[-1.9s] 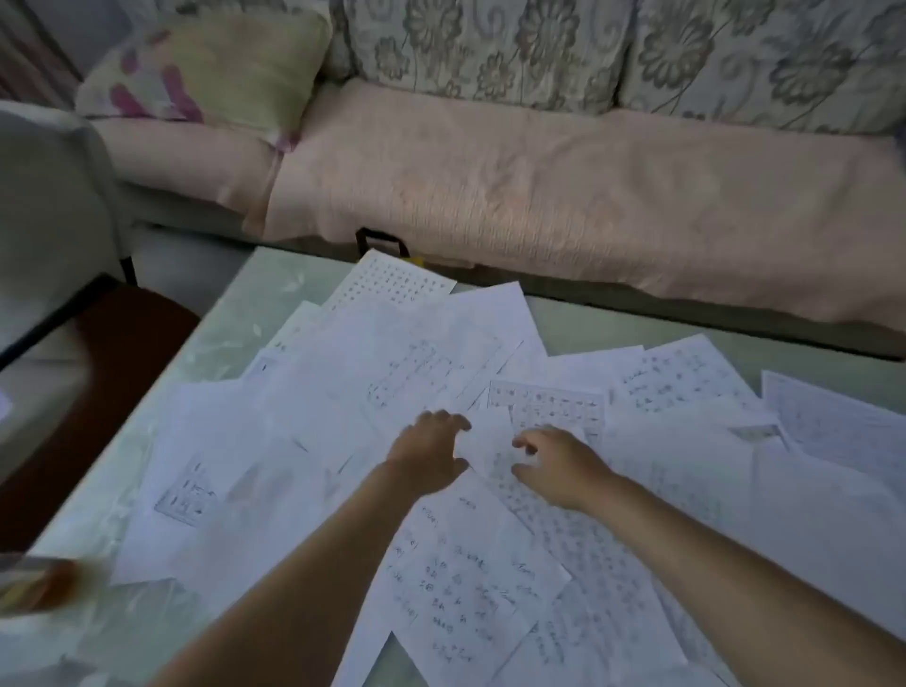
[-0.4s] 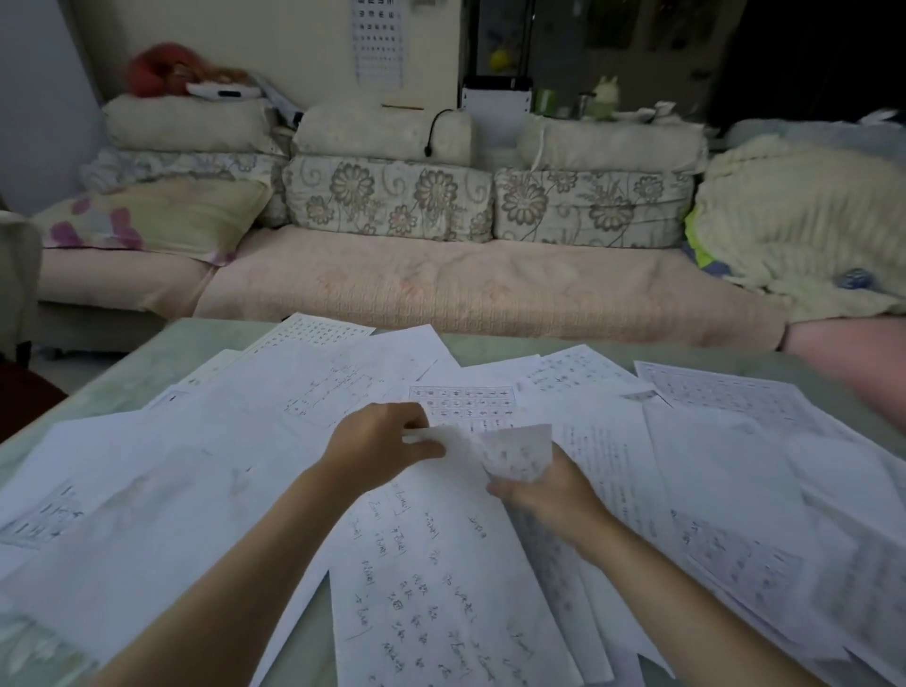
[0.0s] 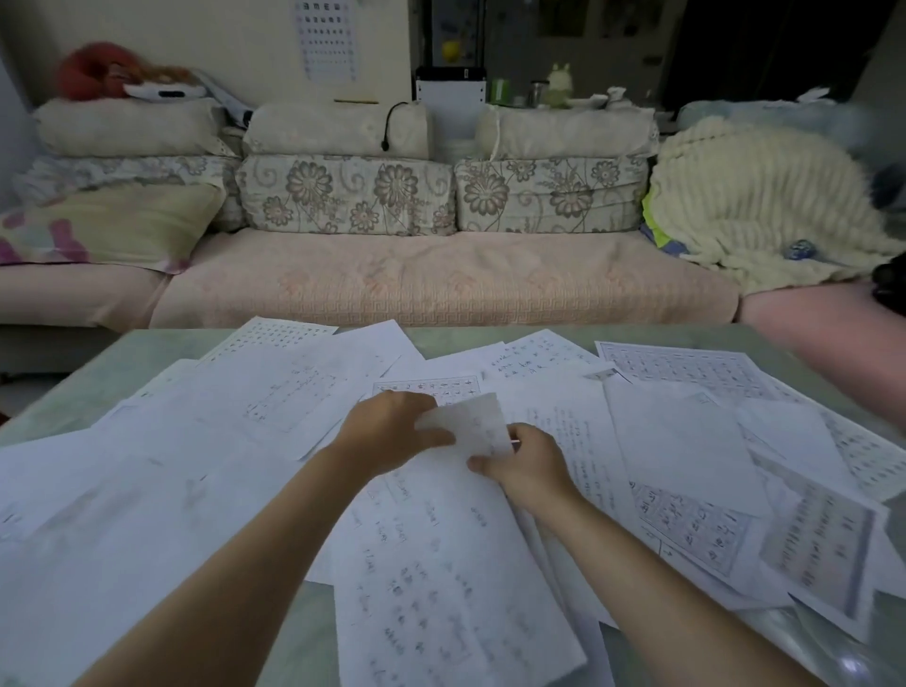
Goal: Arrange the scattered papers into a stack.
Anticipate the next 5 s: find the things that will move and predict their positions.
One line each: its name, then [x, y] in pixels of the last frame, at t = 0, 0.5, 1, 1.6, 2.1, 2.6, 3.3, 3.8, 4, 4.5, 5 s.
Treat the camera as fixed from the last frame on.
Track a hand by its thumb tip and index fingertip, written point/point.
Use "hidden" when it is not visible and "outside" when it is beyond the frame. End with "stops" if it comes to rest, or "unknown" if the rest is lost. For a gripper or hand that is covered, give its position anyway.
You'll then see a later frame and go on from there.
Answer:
white sheet with sparse handwriting: [446, 559] [486, 566] [486, 566] [486, 559] [564, 536] [522, 442] [502, 426] [474, 549] [470, 564] [485, 509] [485, 509]
white sheet with lines of small writing: [573, 453] [573, 453] [551, 455] [561, 467] [587, 476] hidden hidden hidden hidden hidden hidden
creased blank white sheet: [687, 446] [687, 446] [687, 446] [687, 446] [687, 446] [687, 446] [687, 446] [687, 446] [687, 446] [633, 441] [644, 491]
practice sheet with narrow purple border: [689, 527] [689, 527] [689, 527] [689, 527] [689, 527] [689, 527] [689, 527] [689, 527] [689, 527] [629, 503] [666, 483]
left hand: [452, 432]/[428, 429] [534, 450]/[533, 418] [517, 450]/[519, 402] [496, 446]/[489, 425] [537, 422]/[518, 367] [460, 400]/[453, 382] [433, 428]/[424, 409] [397, 490]/[392, 482] [399, 496]/[374, 467] [602, 500]/[593, 439] [624, 486]/[628, 468]
right hand: [470, 464]/[481, 453] [582, 417]/[590, 404] [589, 457]/[592, 445] [597, 485]/[586, 455] [606, 471]/[603, 457] [606, 403]/[608, 406] [569, 434]/[571, 406] [537, 512]/[524, 490] [535, 512]/[543, 502] [636, 501]/[658, 475] [708, 482]/[719, 452]

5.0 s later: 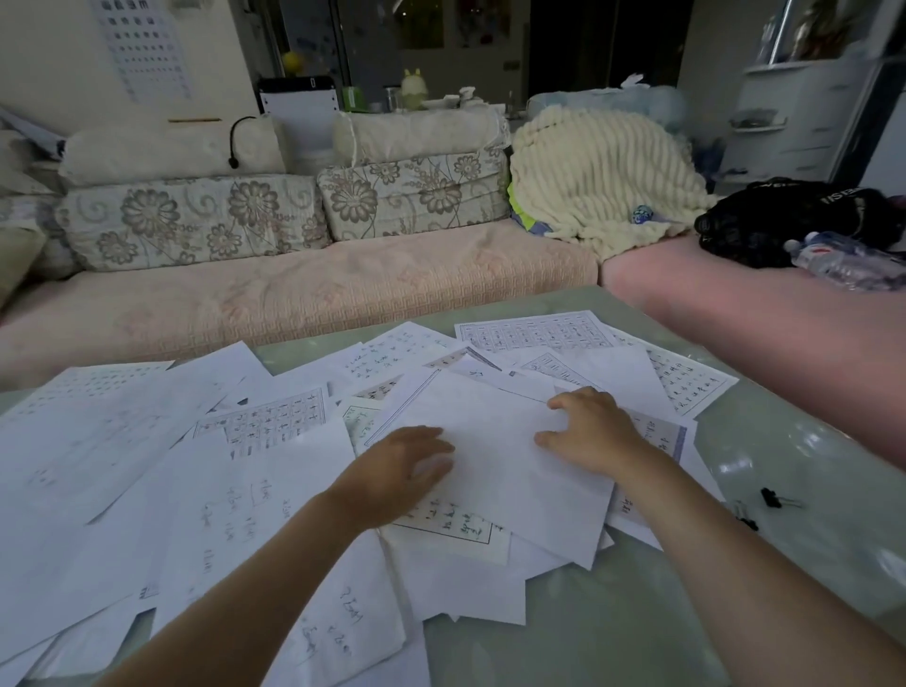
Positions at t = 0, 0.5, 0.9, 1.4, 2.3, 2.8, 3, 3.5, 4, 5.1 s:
creased blank white sheet: [503, 460] [505, 469] [508, 460] [513, 474] [522, 508] [470, 505] [459, 504] [493, 456] [527, 447] [508, 459]
practice sheet with narrow purple border: [488, 446] [480, 465] [472, 483] [461, 507] hidden hidden hidden hidden hidden [446, 476]
cream framed sheet with green calligraphy: [432, 510] [432, 510] [432, 510] [432, 510] [432, 510] [407, 468] [399, 455] [383, 428] [402, 459] [382, 271]
left hand: [448, 459]/[457, 441] [432, 420]/[395, 401] [440, 398]/[437, 390] [422, 386]/[373, 336] [472, 411]/[459, 376] [405, 414]/[410, 392] [402, 420]/[404, 402] [433, 359]/[420, 340] [453, 350]/[440, 335] [322, 315]/[335, 299]
right hand: [537, 436]/[550, 404] [527, 449]/[555, 391] [525, 417]/[551, 354] [529, 400]/[523, 383] [548, 426]/[526, 420] [492, 409]/[491, 368] [491, 414]/[490, 379] [541, 364]/[533, 365] [540, 359]/[576, 339] [534, 394]/[540, 383]

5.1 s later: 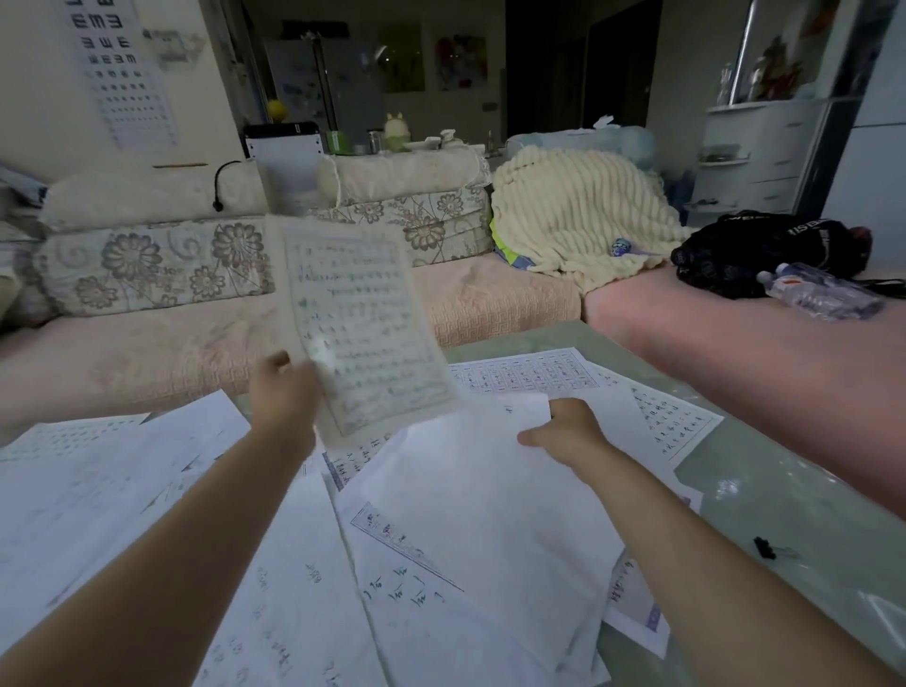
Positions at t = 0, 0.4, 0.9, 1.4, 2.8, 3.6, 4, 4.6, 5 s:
creased blank white sheet: [495, 517] [538, 576] [509, 640] [484, 619] hidden hidden hidden hidden hidden
cream framed sheet with green calligraphy: [361, 329] [465, 485] [481, 528] [464, 456] [287, 611] [237, 646] stops
white sheet with green handwriting: hidden hidden hidden hidden [474, 515] [474, 515] [448, 534] [456, 532] [449, 480]
left hand: [300, 373]/[314, 357] [382, 515]/[403, 507] [462, 554]/[428, 483] [402, 464]/[328, 439] [168, 598]/[174, 593] [275, 554]/[270, 513] [413, 511]/[368, 472] [415, 490]/[397, 472] [388, 456]/[377, 437]
right hand: [520, 444]/[527, 431] [526, 403]/[531, 407] [481, 484]/[509, 452] [497, 437]/[509, 404] [365, 529]/[355, 496] [409, 529]/[418, 490] [473, 518]/[512, 461] [479, 515]/[504, 445] [507, 447]/[517, 436]

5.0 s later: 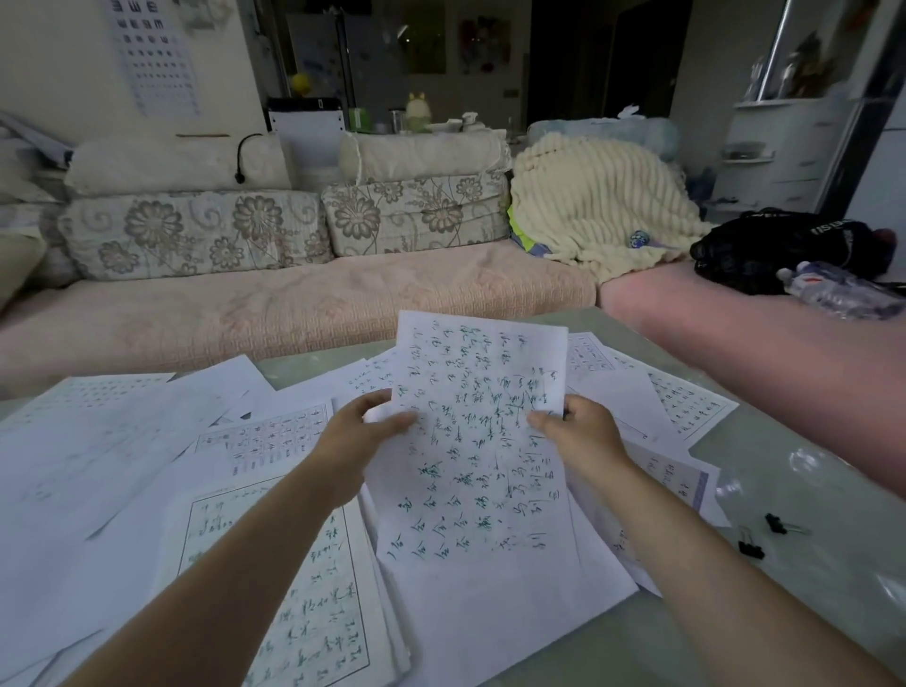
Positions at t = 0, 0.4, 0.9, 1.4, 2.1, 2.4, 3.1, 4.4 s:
white sheet with green handwriting: [477, 439] [546, 525] [525, 521] [501, 487] [502, 488] [514, 513] [528, 358] [226, 622]
left hand: [417, 416]/[404, 399] [396, 444]/[411, 433] [415, 430]/[414, 411] [411, 409]/[390, 415] [429, 417]/[423, 404] [448, 438]/[436, 401] [445, 362]/[429, 338] [140, 590]/[121, 574]
right hand: [530, 415]/[539, 407] [576, 447]/[578, 458] [534, 452]/[538, 433] [513, 420]/[502, 412] [491, 432]/[492, 410] [512, 451]/[511, 429] [590, 364]/[596, 333] [317, 544]/[335, 515]

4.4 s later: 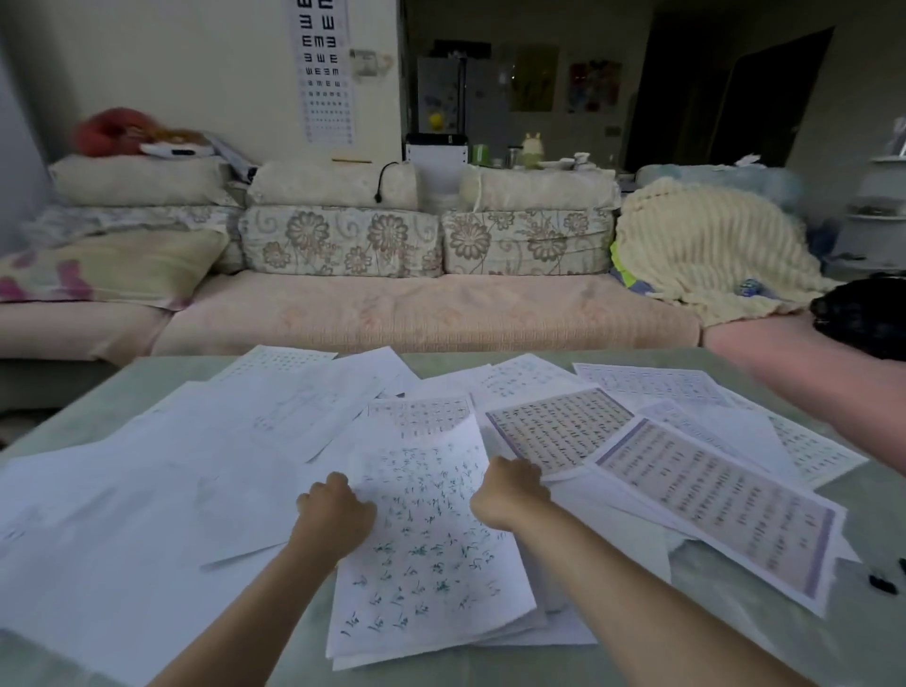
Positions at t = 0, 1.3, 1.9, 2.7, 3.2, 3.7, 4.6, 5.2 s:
white sheet with green handwriting: [425, 538] [461, 419] [462, 422] [458, 424] [498, 555] [477, 548] stops
purple-bordered calligraphy sheet: [715, 503] [715, 503] [715, 503] [715, 503] [715, 503] [715, 503] [694, 510] [646, 474]
left hand: [363, 502]/[344, 490] [401, 408]/[392, 389] [390, 284]/[388, 294] [390, 409]/[387, 388] [437, 510]/[417, 495] [531, 471]/[523, 454] [620, 428]/[614, 414] [551, 411]/[551, 394]
right hand: [487, 498]/[495, 481] [520, 406]/[516, 366] [504, 405]/[510, 370] [524, 413]/[522, 397] [559, 520]/[556, 515] [627, 476]/[623, 461] [707, 454]/[721, 445] [705, 439]/[686, 435]

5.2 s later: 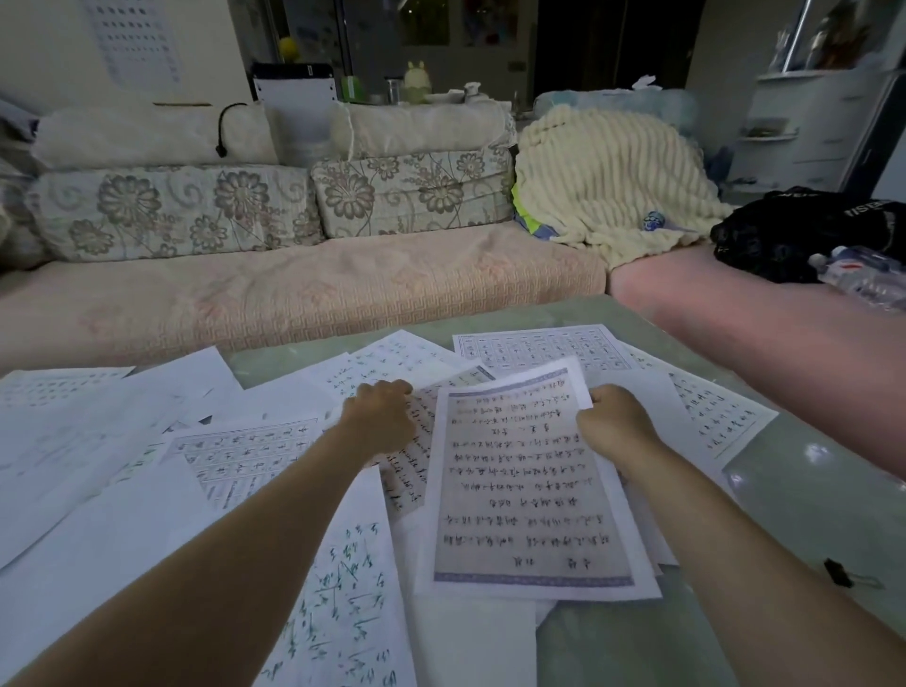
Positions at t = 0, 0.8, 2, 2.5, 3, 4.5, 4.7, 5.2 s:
purple-bordered calligraphy sheet: [527, 482] [553, 473] [430, 529] stops
purple-bordered sheet with dense calligraphy: [418, 446] [494, 521] hidden hidden hidden hidden hidden hidden
smooth blank white sheet: hidden hidden [563, 502] [559, 492] [564, 497] [627, 473] [617, 476] [651, 437]
white sheet with character grid: [580, 414] [580, 414] [580, 414] [590, 430] [617, 429] [637, 498] [629, 498] [662, 455]
left hand: [404, 415]/[408, 389] [478, 424]/[469, 435] [421, 450]/[403, 410] [569, 485]/[551, 392] [573, 411]/[575, 411] [541, 423]/[525, 403] [540, 423]/[526, 404] [562, 402]/[522, 381]
right hand: [593, 425]/[573, 421] [593, 419]/[605, 407] [542, 447]/[549, 411] [591, 467]/[643, 424] [641, 444]/[641, 423] [676, 428]/[684, 422] [674, 439]/[681, 439] [739, 404]/[725, 395]

